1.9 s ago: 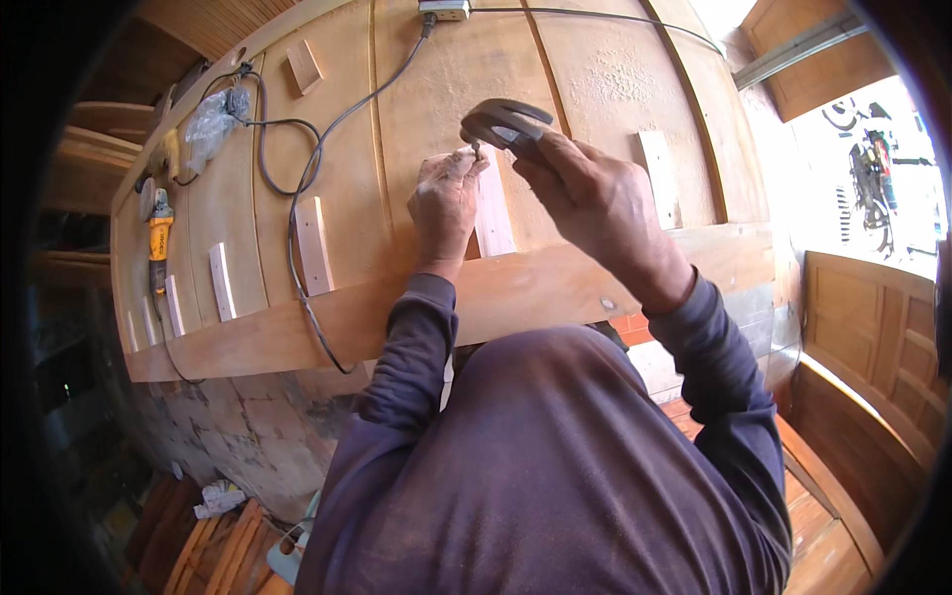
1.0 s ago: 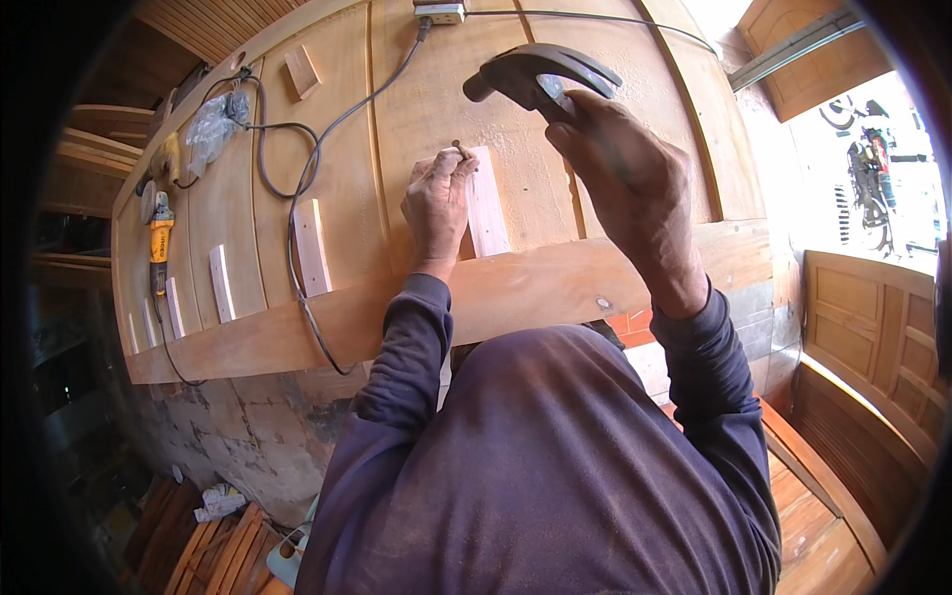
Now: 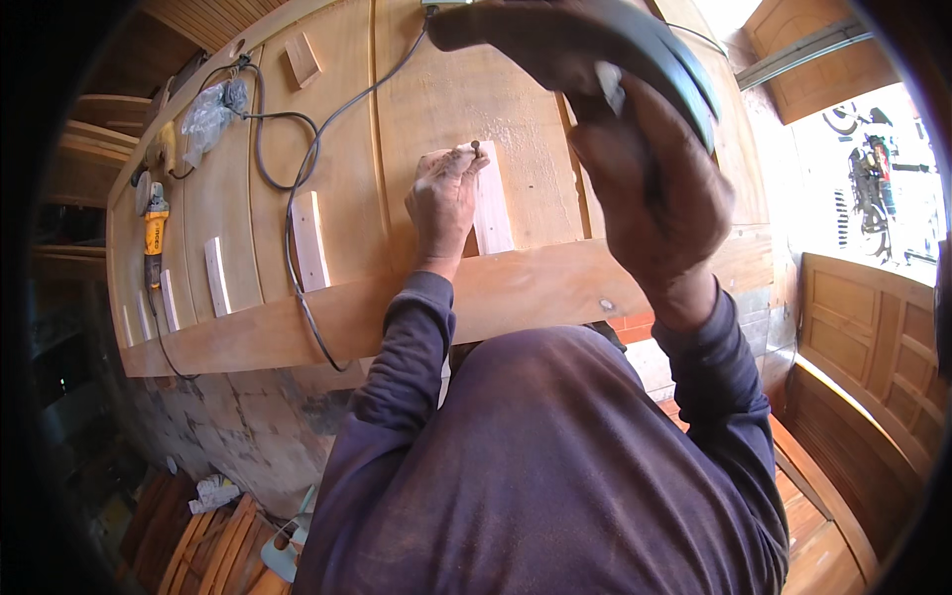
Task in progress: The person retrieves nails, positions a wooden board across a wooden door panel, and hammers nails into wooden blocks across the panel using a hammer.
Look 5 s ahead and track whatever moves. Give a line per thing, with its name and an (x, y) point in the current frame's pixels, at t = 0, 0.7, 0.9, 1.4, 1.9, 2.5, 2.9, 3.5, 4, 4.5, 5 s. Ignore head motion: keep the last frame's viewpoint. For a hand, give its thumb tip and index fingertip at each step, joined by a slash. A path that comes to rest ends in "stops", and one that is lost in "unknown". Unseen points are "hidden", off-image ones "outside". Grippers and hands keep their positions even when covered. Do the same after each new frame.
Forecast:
claw hammer: (592, 71) (679, 178) (639, 230) (646, 248) (649, 252) (549, 339) (545, 337) (558, 303) (524, 176) (583, 173) (591, 183)
large steel nail: (476, 152) (433, 149) (409, 160) (415, 155) (464, 121) (498, 136) (504, 139) (502, 142) (499, 152) (499, 150) (492, 142)
left hand: (484, 161)/(479, 154) (444, 154)/(443, 155) (430, 157)/(428, 162) (433, 153)/(433, 159) (471, 134)/(470, 130) (499, 149)/(499, 143) (500, 150)/(502, 144) (499, 154)/(501, 146) (499, 164)/(504, 155) (495, 163)/(502, 155) (493, 156)/(494, 149)
right hand: (558, 146)/(569, 90) (645, 212)/(652, 174) (626, 257)/(621, 253) (629, 273)/(628, 265) (628, 271)/(622, 268) (520, 356)/(527, 343) (513, 357)/(520, 344) (526, 327)/(533, 311) (503, 204)/(529, 202) (501, 198)/(536, 184) (554, 222)/(587, 202)

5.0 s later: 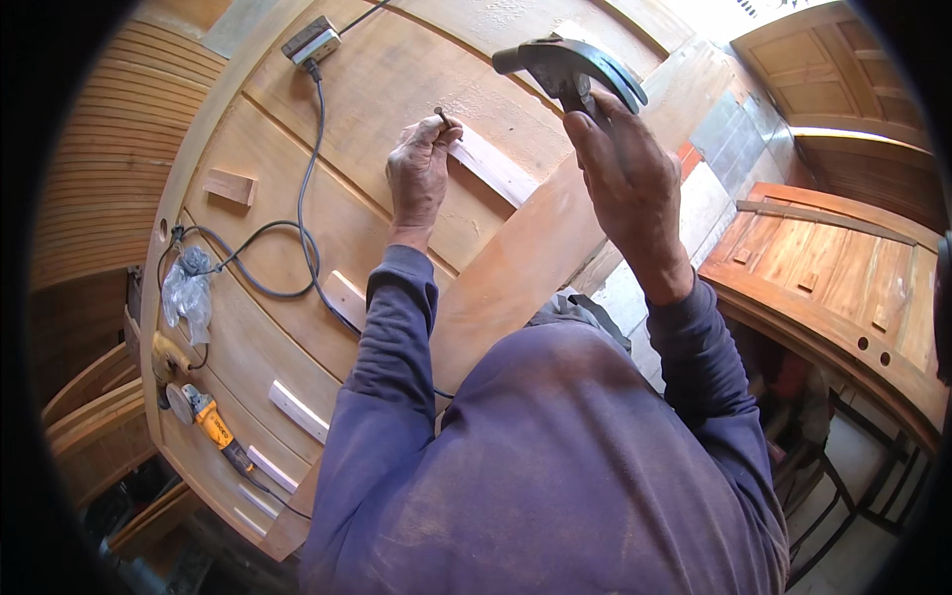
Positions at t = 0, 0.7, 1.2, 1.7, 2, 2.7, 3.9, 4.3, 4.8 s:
claw hammer: (570, 80) (499, 112) (513, 90) (492, 98) (528, 61) (546, 63) (500, 109) (628, 126) (640, 130)
large steel nail: (446, 122) (452, 129) (449, 124) (454, 122) (455, 122) (448, 121) (461, 129) (412, 119) (357, 124)
left hand: (456, 131)/(452, 125) (461, 136)/(456, 127) (461, 134)/(454, 125) (463, 135)/(456, 124) (464, 135)/(460, 124) (461, 133)/(454, 126) (466, 133)/(461, 125) (429, 122)/(426, 123) (371, 126)/(386, 128)
right hand: (567, 128)/(578, 97) (505, 148)/(524, 130) (514, 132)/(529, 108) (500, 129)/(516, 113) (503, 115)/(521, 98) (556, 114)/(542, 86) (509, 135)/(513, 107) (632, 164)/(619, 150) (643, 165)/(633, 154)

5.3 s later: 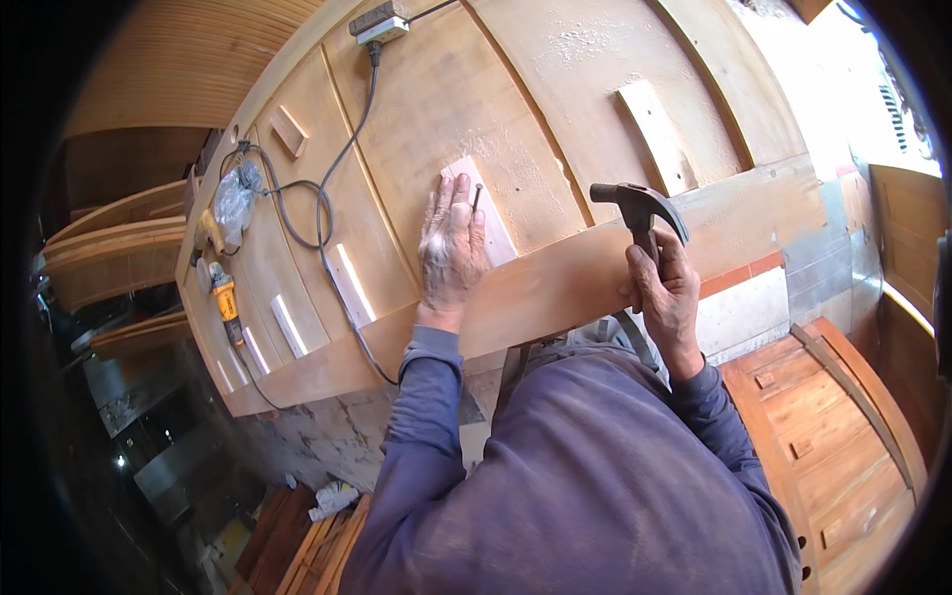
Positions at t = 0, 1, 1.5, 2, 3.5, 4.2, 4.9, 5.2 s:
claw hammer: (637, 213) (645, 201) (648, 195) (647, 197) (490, 250) (526, 210) (471, 263) (471, 261)
large steel nail: (476, 199) (470, 257) (473, 227) (475, 228) (489, 226) (475, 222) (485, 225) (486, 220)
left hand: (476, 211)/(467, 178) (480, 264)/(476, 261) (485, 232)/(478, 233) (489, 231)/(480, 233) stops
right hand: (634, 251)/(635, 234) (641, 238)/(639, 224) (646, 233)/(642, 222) (645, 233)/(643, 223) (510, 280)/(506, 247) (535, 263)/(544, 215) (494, 288)/(492, 260) (494, 286)/(489, 256)

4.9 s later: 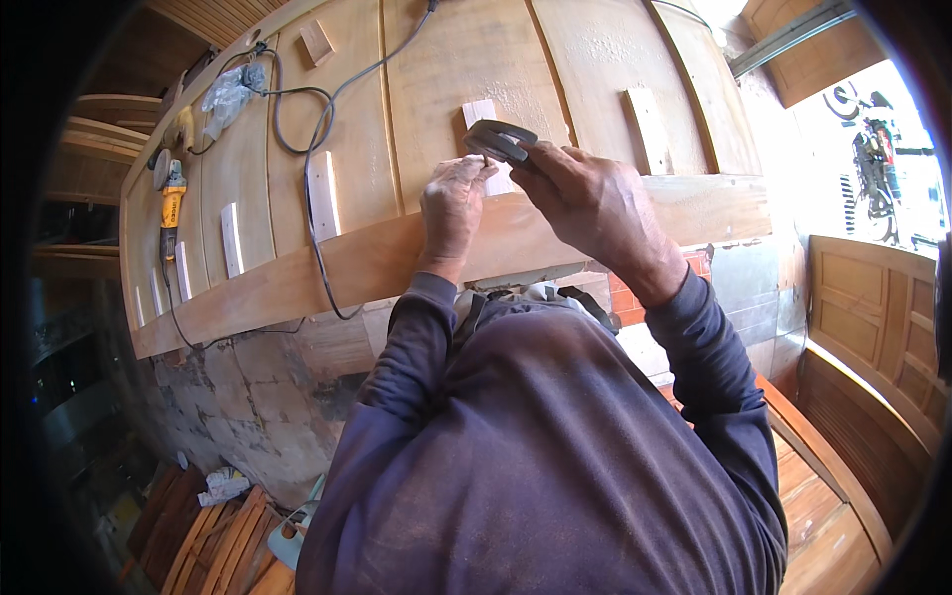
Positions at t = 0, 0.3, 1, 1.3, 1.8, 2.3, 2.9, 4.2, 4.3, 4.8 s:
claw hammer: (509, 147) (513, 141) (560, 107) (538, 121) (521, 129) (509, 146) (518, 132) (596, 148) stops
large steel nail: (485, 162) (488, 158) (479, 156) (483, 159) (480, 160) (482, 163) (483, 158) (410, 175) (390, 216) (316, 283)
left hand: (488, 173)/(485, 166) (489, 171)/(486, 165) (487, 166)/(480, 164) (492, 169)/(485, 167) (490, 169)/(481, 167) (489, 170)/(484, 166) (490, 169)/(484, 169) (433, 176)/(432, 175) (409, 207)/(406, 209) (337, 283)/(335, 297)
right hand: (522, 174)/(528, 150) (526, 169)/(532, 141) (563, 148)/(572, 131) (547, 152)/(560, 132) (528, 166)/(536, 143) (524, 178)/(529, 156) (527, 169)/(534, 138) (603, 174)/(592, 172) stops

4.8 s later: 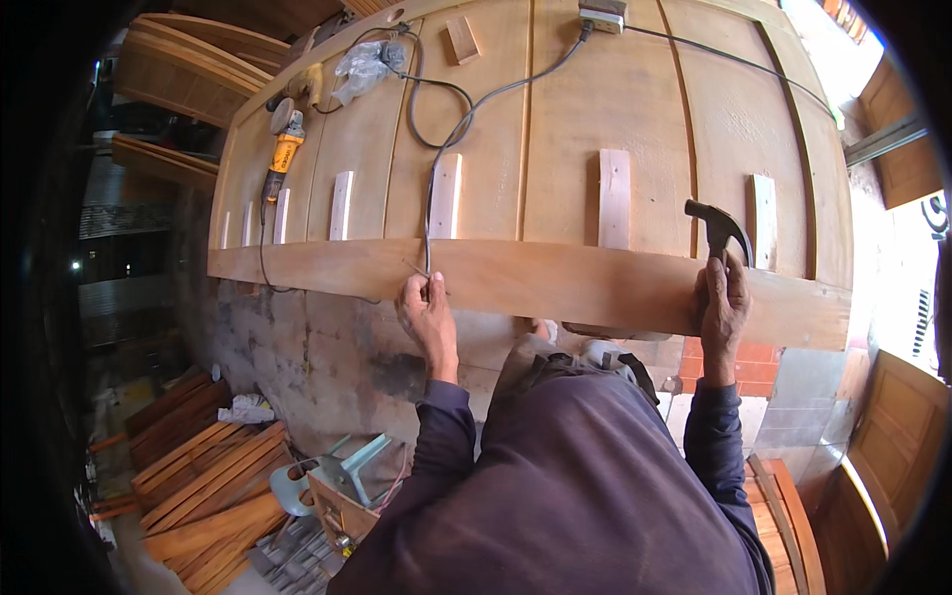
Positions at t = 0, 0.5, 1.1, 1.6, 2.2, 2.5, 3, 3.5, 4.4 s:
claw hammer: (718, 231) (749, 240) (751, 243) (708, 234) (483, 179) (471, 177) (453, 185) (486, 165) (464, 170)
large steel nail: (418, 272) (338, 245) (408, 184) (440, 183) (448, 184) stops
black power cord: (436, 161) (413, 180) (385, 166) stops
left hand: (438, 278)/(432, 290) (347, 242)/(351, 254) (396, 198)/(394, 194) (428, 191)/(423, 193) (438, 189)/(432, 196) stops
right hand: (716, 262)/(710, 253) (744, 267)/(742, 252) (746, 265)/(743, 254) (703, 267)/(707, 252) (482, 209)/(492, 193) (470, 207)/(474, 188) (453, 206)/(458, 194) (481, 195)/(495, 173) (460, 201)/(464, 183)

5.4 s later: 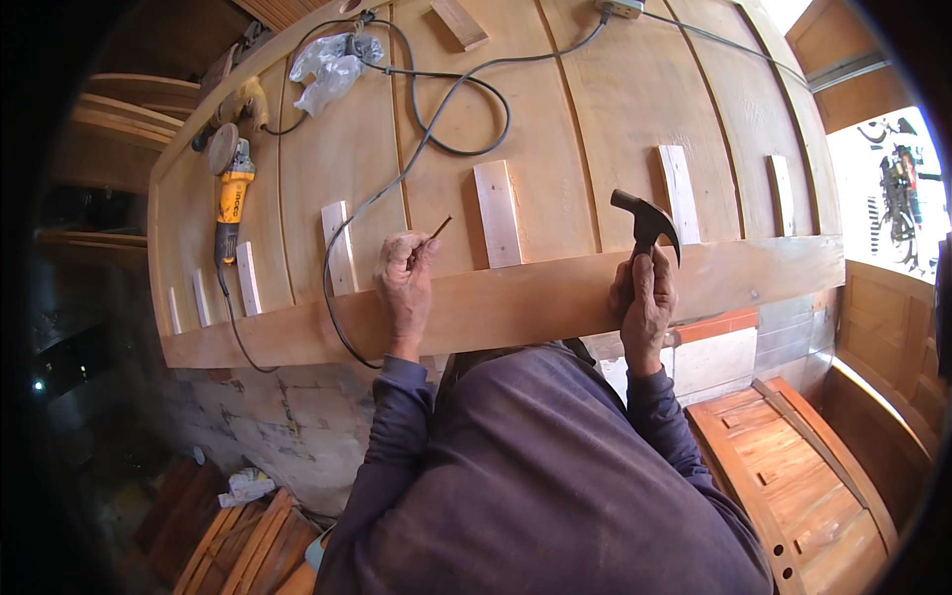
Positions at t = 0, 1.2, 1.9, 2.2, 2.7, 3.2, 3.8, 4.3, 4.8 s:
claw hammer: (647, 226) (647, 221) (552, 254) (541, 251) (551, 253) (564, 246) (531, 253) (542, 258) (577, 246)
large steel nail: (437, 232) (495, 245) (495, 243) stops
left hand: (431, 240)/(426, 242) (479, 253)/(474, 251) stops
right hand: (644, 258)/(636, 242) (637, 252)/(639, 230) (547, 282)/(559, 265) (538, 282)/(552, 270) (546, 283)/(560, 267) (555, 277)/(570, 259) (534, 283)/(545, 269) (529, 295)/(543, 278) (565, 281)/(585, 250)

